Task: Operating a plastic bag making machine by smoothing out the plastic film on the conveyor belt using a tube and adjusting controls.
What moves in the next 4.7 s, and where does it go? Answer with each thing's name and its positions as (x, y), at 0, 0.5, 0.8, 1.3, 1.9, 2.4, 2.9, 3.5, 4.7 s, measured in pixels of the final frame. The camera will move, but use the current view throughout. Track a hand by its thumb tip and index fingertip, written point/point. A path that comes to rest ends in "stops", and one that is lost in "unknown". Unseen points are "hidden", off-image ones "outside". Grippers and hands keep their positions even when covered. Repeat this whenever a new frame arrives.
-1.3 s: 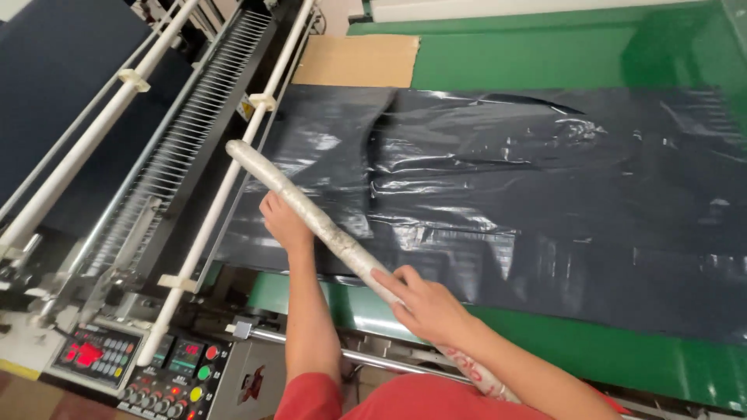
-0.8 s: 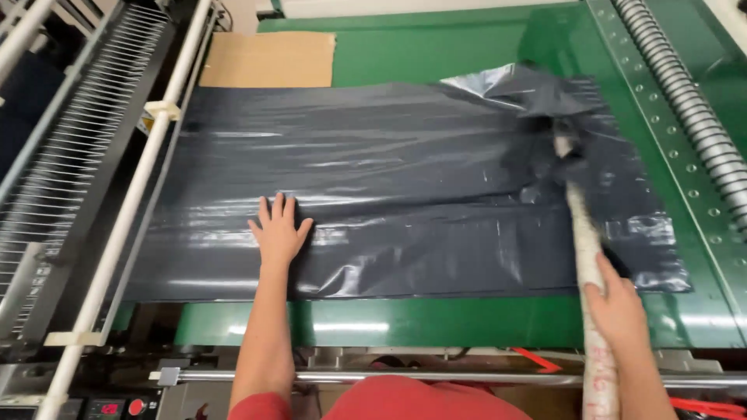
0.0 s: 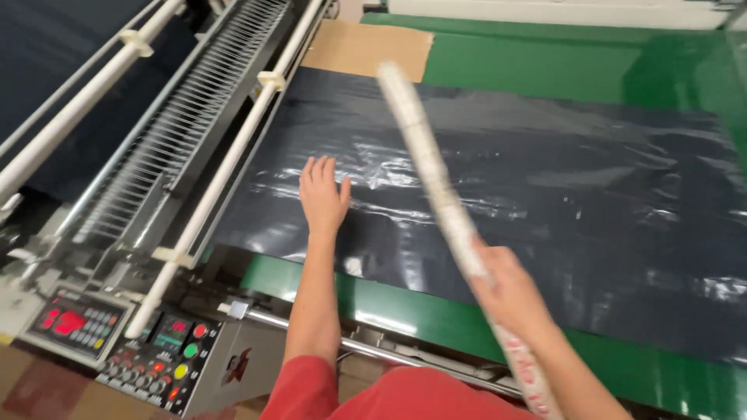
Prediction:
white wrapped tube with red lettering: (465, 243) (414, 258) (629, 297) (667, 317) (383, 259) (561, 287) (679, 290) (371, 267) (651, 335)
black plastic bag: hidden (374, 170) (476, 188) (474, 199) (472, 209) hidden hidden hidden hidden
black plastic bag: hidden hidden hidden hidden hidden (472, 198) (461, 201) (456, 209) hidden
left hand: (345, 180)/(333, 163) (321, 180)/(312, 169) (368, 199)/(353, 181) (391, 217)/(377, 195) (298, 187)/(286, 171) (351, 203)/(337, 185) (379, 219)/(367, 197) (298, 192)/(285, 179) (433, 254)/(425, 221)
right hand: (480, 279)/(477, 240) (435, 298)/(421, 266) (616, 314)/(628, 283) (666, 313)/(677, 285) (414, 304)/(397, 272) (553, 291)/(558, 263) (670, 299)/(686, 272) (408, 312)/(388, 283) (642, 341)/(670, 318)

